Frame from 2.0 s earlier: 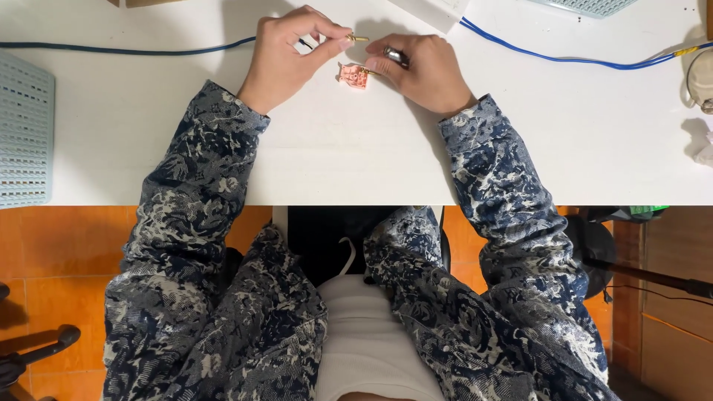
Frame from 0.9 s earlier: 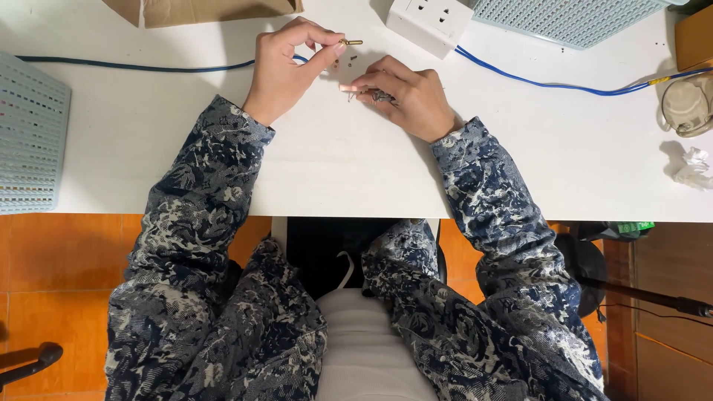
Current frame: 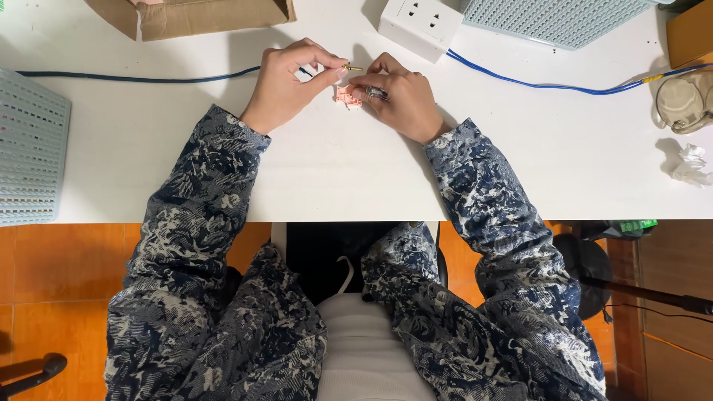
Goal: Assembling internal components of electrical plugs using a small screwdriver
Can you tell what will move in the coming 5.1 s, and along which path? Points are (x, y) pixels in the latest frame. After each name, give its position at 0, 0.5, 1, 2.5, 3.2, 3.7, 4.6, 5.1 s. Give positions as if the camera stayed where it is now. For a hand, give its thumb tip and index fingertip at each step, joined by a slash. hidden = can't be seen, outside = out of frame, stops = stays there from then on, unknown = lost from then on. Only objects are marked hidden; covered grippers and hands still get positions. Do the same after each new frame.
small clear-handled screwdriver: (378, 92) (397, 80) (389, 87) (389, 87) (380, 98) (383, 95) (389, 97) (395, 87)
brass plug pin: (353, 68) (355, 74) (356, 77) (355, 81) (353, 90) (356, 86) stops
left hand: (343, 71)/(342, 68) (346, 79)/(346, 72) (350, 83)/(349, 77) (353, 81)/(353, 63) (345, 103)/(350, 86) (344, 97)/(352, 85) (345, 98)/(354, 95) (342, 98)/(349, 77)
right hand: (353, 95)/(351, 82) (361, 82)/(360, 51) (355, 86)/(353, 74) (358, 84)/(358, 75) (357, 101)/(354, 94) (358, 96)/(355, 88) (370, 96)/(362, 94) (369, 87)/(365, 81)

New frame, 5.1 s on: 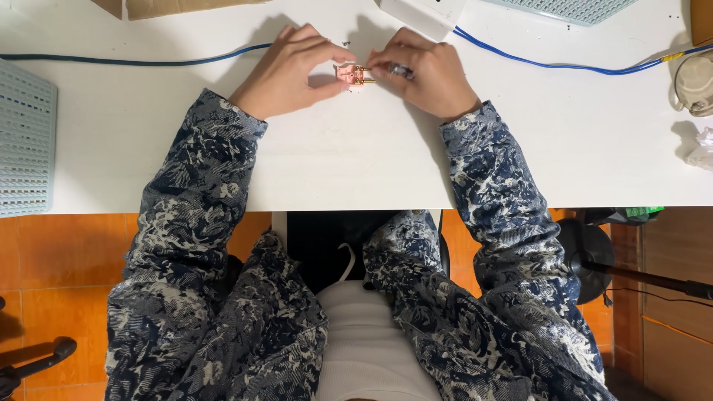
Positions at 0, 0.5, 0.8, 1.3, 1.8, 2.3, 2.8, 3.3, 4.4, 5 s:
small clear-handled screwdriver: (400, 70) (408, 62) (406, 46) (409, 40) (413, 36) (403, 41) (391, 50) (385, 56) (386, 56) (378, 60)
brass plug pin: (363, 69) (365, 69) (365, 69) (365, 69) (366, 70) (368, 78) (370, 83) stops
pink plug base with brass prong: (349, 75) (350, 75) (353, 78) (349, 76) (350, 76) (352, 83) stops
left hand: (344, 82)/(351, 59) (328, 57)/(330, 42) (352, 79)/(352, 58) (360, 82)/(357, 71) (359, 84)/(354, 74) (360, 93)/(353, 84) (365, 98)/(353, 91) stops
right hand: (373, 71)/(369, 64) (381, 64)/(384, 50) (382, 53)/(389, 33) (401, 41)/(389, 16) (395, 38)/outside (396, 39)/(403, 6) (404, 47)/(394, 8) (390, 57)/(381, 26) (400, 55)/(381, 21) (377, 63)/(378, 34)

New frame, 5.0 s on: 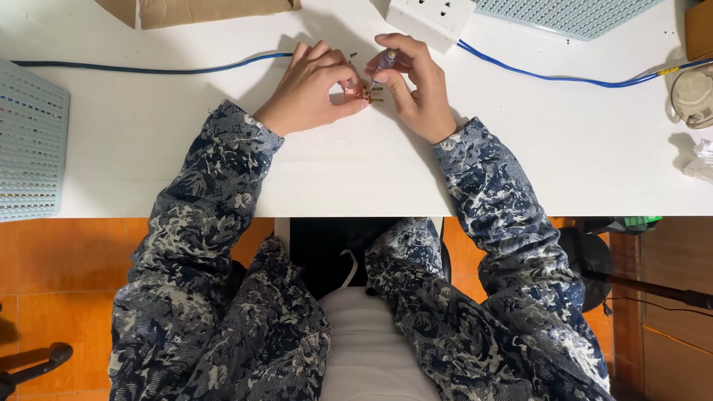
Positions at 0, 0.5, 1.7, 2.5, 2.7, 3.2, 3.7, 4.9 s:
small clear-handled screwdriver: (382, 67) (380, 71) (380, 69) (398, 62) (419, 44) (411, 65) (399, 82) (388, 92)
pink plug cover: (388, 70) (388, 70) (388, 70) (388, 70) (388, 70) (385, 62) (368, 64) (360, 91)
left hand: (367, 104)/(351, 98) (366, 106)/(350, 100) (362, 105)/(347, 100) (364, 106)/(354, 98) (366, 107)/(365, 86) (356, 80)/(356, 63) (359, 67)/(365, 57) (338, 58)/(348, 55)
right hand: (381, 70)/(382, 42) (379, 75)/(377, 49) (375, 74)/(370, 40) (400, 59)/(397, 29) (403, 49)/(404, 25) (384, 72)/(393, 57) (367, 79)/(371, 55) (367, 105)/(360, 79)

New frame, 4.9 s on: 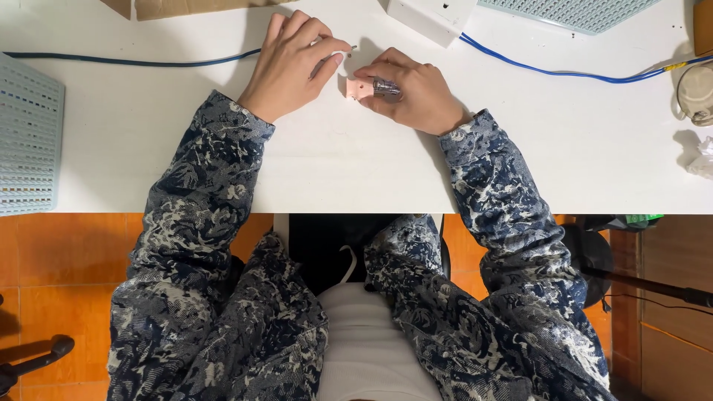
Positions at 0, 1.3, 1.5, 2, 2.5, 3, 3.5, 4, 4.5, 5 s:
small clear-handled screwdriver: (387, 88) (388, 85) (388, 84) (388, 85) (392, 84) (387, 90) (395, 81) (407, 68) (378, 70) (378, 61)
pink plug base with brass prong: (359, 91) (360, 91) (360, 90) (360, 91) (365, 88) (364, 91) (371, 82) (360, 59) (331, 9) (325, 4)
pink plug cover: (359, 87) (360, 86) (361, 86) (360, 86) (366, 83) (365, 87) (372, 78) (360, 54) (326, 8) (321, 3)
tiny metal nut: (350, 55) (346, 68) (344, 67) (347, 65) (348, 77) hidden hidden hidden hidden hidden
left hand: (336, 53)/(347, 50) (345, 68)/(333, 66) (343, 65)/(333, 65) (346, 63)/(337, 62) (348, 77)/(337, 73) (369, 88)/(357, 77) (370, 92)/(366, 80) (354, 62)/(364, 51) (327, 24)/outside (325, 18)/outside
right hand: (366, 101)/(358, 74) (367, 101)/(365, 75) (368, 101)/(364, 75) (367, 101)/(365, 77) (371, 95)/(372, 76) (364, 100)/(368, 75) (370, 91)/(377, 68) (370, 79)/(378, 34) (364, 65)/(359, 56) (360, 52)/(360, 48)

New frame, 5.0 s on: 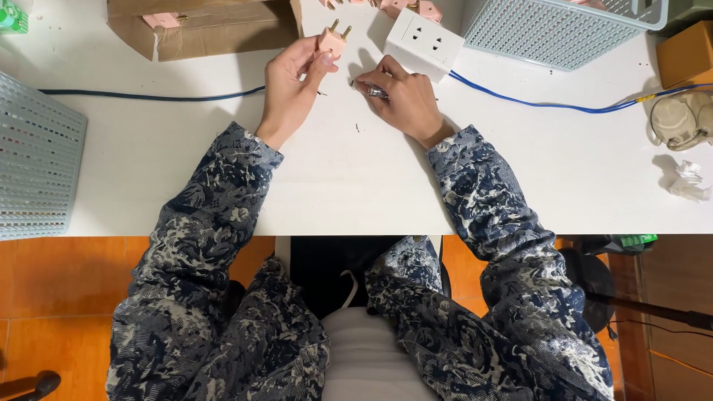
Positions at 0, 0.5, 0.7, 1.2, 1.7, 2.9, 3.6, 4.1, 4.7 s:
small clear-handled screwdriver: (378, 91) (382, 81) (377, 86) (369, 91) (387, 92) (406, 57) (385, 66) (380, 74) (378, 81)
pink plug base with brass prong: (331, 43) (327, 33) (330, 37) (334, 43) (353, 61) (342, 52) (323, 38) (329, 46) (335, 62)
pink plug cover: (328, 42) (323, 33) (327, 37) (330, 40) (350, 59) (338, 50) (319, 36) (325, 44) (331, 60)
small metal screw: (351, 82) (351, 82) (351, 82) hidden hidden hidden (326, 40) (331, 52) hidden
left hand: (331, 55)/(330, 37) (328, 49)/(329, 30) (333, 54)/(330, 33) (337, 62)/(334, 39) (353, 81)/(361, 64) (330, 61)/(340, 51) (310, 46)/(315, 41) (316, 55)/(322, 52) (330, 74)/(328, 64)
right hand: (362, 84)/(361, 80) (369, 72)/(366, 68) (360, 80)/(357, 73) (355, 82)/(356, 79) (365, 75)/(359, 67) (397, 52)/(383, 48) (385, 74)/(385, 60) (381, 79)/(380, 66) (376, 91)/(383, 71)

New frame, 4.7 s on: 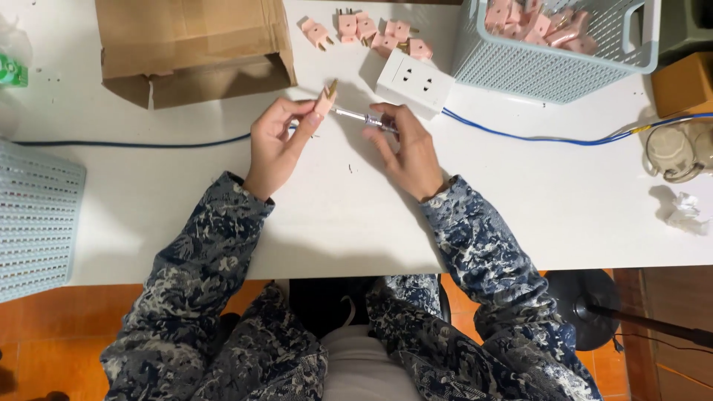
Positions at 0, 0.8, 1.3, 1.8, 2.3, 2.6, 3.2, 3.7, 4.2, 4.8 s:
small clear-handled screwdriver: (369, 119) (368, 122) (370, 117) (371, 114) (369, 114) (372, 115) (370, 116) (364, 120) (356, 135) (355, 132)
left hand: (320, 117)/(318, 106) (323, 123)/(321, 113) (322, 115)/(323, 107) (321, 114)/(324, 105) (322, 110)/(321, 105) (321, 110)/(321, 104) (321, 111)/(322, 106) (317, 108)/(318, 102) (311, 109)/(311, 106) (310, 105)/(306, 91)
right hand: (367, 129)/(374, 109) (369, 127)/(369, 118) (370, 122)/(370, 114) (370, 119)/(373, 110) (372, 118)/(368, 112) (366, 121)/(373, 114) (365, 123)/(367, 110) (365, 126)/(364, 124) (360, 136)/(349, 146) (358, 131)/(352, 144)

